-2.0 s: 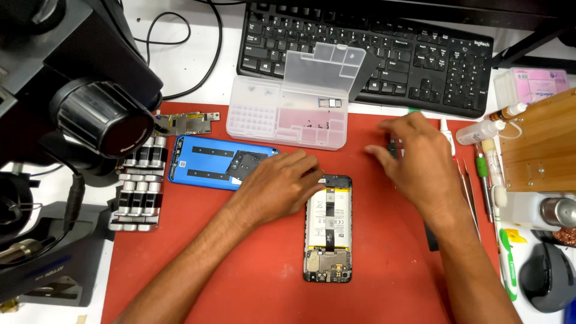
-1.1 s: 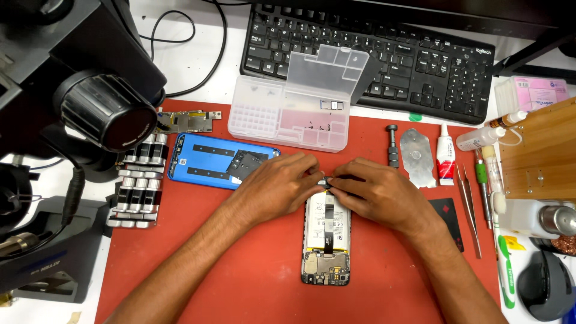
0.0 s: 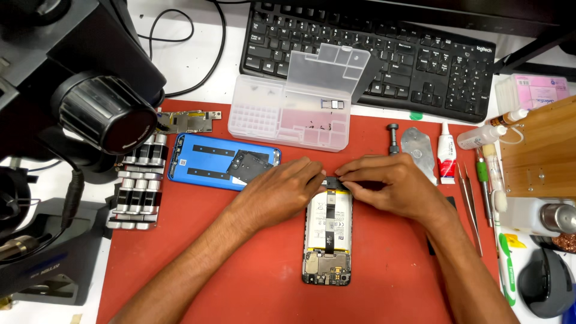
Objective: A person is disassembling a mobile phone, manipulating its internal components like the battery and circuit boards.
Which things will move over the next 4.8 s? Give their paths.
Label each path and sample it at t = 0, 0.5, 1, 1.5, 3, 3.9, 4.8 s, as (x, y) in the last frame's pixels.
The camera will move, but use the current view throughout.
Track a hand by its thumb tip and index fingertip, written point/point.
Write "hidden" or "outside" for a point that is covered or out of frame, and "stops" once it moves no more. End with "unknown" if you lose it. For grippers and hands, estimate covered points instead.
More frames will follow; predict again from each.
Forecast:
left hand: (319, 188)/(318, 178) (311, 185)/(313, 184) (308, 182)/(313, 182) (309, 182)/(314, 181) (301, 188)/(316, 179) (305, 183)/(313, 180) (307, 182)/(315, 178)
right hand: (345, 181)/(342, 183) (342, 188)/(338, 185) (332, 191)/(334, 188) (331, 190)/(340, 191) (349, 176)/(337, 163) (355, 189)/(339, 169) (364, 178)/(341, 164)

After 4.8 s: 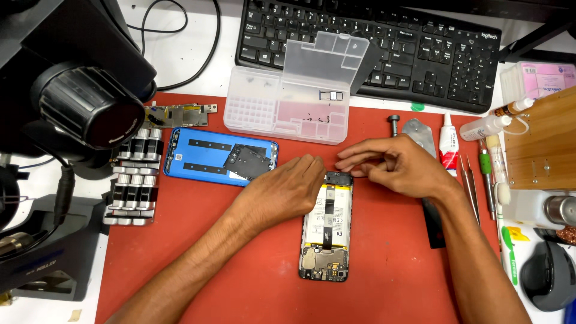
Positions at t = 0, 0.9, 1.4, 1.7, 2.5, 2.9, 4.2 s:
right hand: (363, 172)/(339, 157) (336, 183)/(330, 174) (337, 184)/(338, 180) (341, 187)/(341, 185) (342, 181)/(333, 176) (347, 177)/(334, 173) (331, 183)/(345, 190)

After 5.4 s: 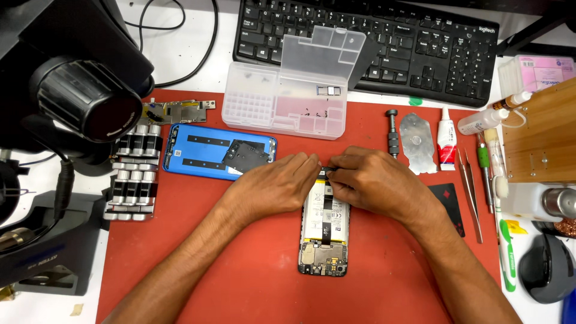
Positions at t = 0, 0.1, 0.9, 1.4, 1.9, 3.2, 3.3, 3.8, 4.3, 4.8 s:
right hand: (330, 177)/(340, 183) (330, 177)/(342, 183) (332, 177)/(337, 180) (337, 181)/(337, 181) (336, 179)/(342, 183) (335, 179)/(344, 185) (335, 179)/(344, 185) (341, 181)/(337, 179) (346, 182)/(334, 175) (340, 182)/(329, 170)

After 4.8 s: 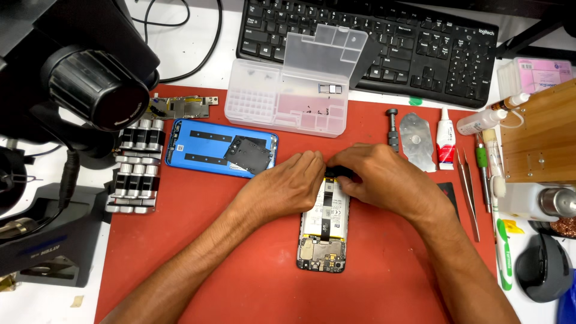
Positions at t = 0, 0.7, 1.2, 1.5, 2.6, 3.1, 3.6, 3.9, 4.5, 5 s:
right hand: (341, 179)/(329, 167) (345, 183)/(337, 161) (355, 185)/(339, 152) (361, 185)/(340, 147) (350, 190)/(331, 150) (334, 178)/(327, 166) (331, 176)/(333, 177) (331, 175)/(334, 177) (329, 174)/(334, 176) (342, 180)/(343, 176)

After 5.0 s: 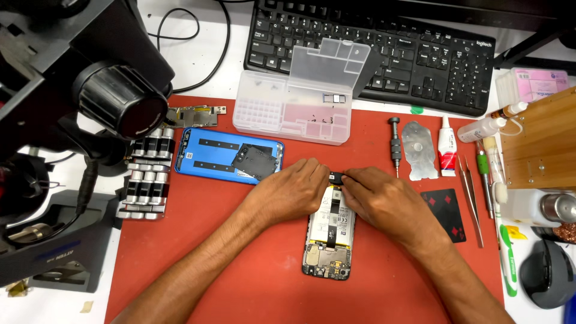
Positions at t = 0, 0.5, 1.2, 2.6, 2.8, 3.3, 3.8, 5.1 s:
black plastic phone speaker module: (337, 178) (341, 179) (341, 179) (340, 169) (340, 168) (340, 168) (341, 168) (323, 168)
left hand: (315, 180)/(316, 178) (319, 180)/(322, 174) (326, 182)/(321, 174) (319, 169)/(329, 156) (319, 168)/(329, 156) (322, 168)/(326, 157) (319, 165)/(326, 162) (307, 174)/(312, 163)
right hand: (346, 186)/(346, 183) (356, 187)/(353, 175) (362, 198)/(355, 174) (359, 167)/(350, 168) (359, 166)/(350, 168) (360, 166)/(350, 167) (361, 168)/(352, 161) (342, 175)/(340, 162)

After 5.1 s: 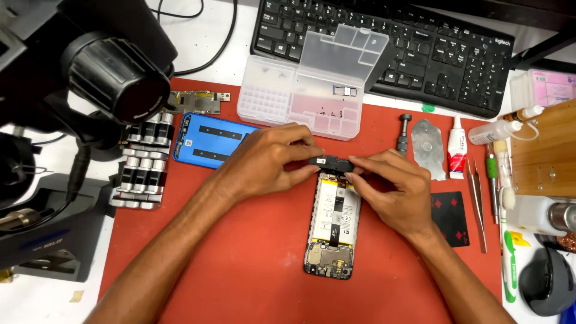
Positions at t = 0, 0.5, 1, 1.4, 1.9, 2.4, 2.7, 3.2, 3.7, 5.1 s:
black plastic phone speaker module: (331, 164) (279, 144) (265, 140) (267, 139) (271, 140) (263, 136) (267, 136) (268, 138) (270, 143) (267, 138)
left hand: (315, 169)/(320, 157) (263, 142)/(268, 132) (246, 139)/(249, 135) (248, 141)/(250, 144) (270, 173)/(259, 162) (260, 170)/(261, 146) (264, 174)/(261, 141) (261, 172)/(261, 142) (275, 173)/(269, 142) (317, 174)/(330, 170)
right hand: (350, 172)/(350, 159) (299, 159)/(294, 147) (285, 149)/(280, 142) (282, 149)/(281, 140) (280, 147)/(279, 139) (283, 149)/(276, 145) (282, 147)/(273, 145) (300, 130)/(290, 125) (354, 119)/(344, 119) (341, 179)/(337, 176)

